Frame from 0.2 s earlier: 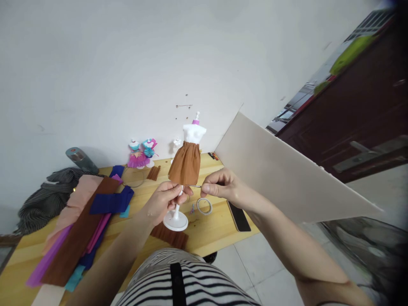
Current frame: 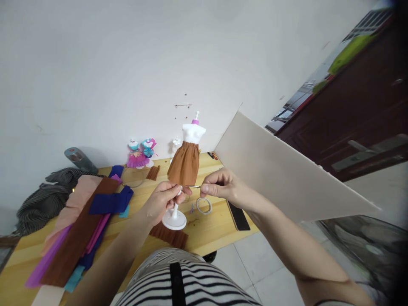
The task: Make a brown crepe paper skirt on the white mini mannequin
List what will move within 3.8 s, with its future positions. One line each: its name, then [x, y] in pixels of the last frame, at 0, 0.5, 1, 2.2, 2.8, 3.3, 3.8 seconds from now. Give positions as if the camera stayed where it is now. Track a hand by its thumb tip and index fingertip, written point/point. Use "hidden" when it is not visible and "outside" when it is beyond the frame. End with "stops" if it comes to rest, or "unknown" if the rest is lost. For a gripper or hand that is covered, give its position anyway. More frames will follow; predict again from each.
white mini mannequin with brown paper skirt: [185, 166] [181, 165] [177, 165] [186, 167] [187, 168] [187, 168] [184, 167]
small thread snips: [202, 188] [202, 188] [206, 196] [203, 190] [202, 191] [202, 191] [203, 198]
right hand: [199, 189]/[205, 200] [197, 191]/[207, 201] [199, 199]/[209, 211] [202, 188]/[202, 202] [200, 189]/[202, 202] [199, 193]/[204, 203] [201, 198]/[212, 209]

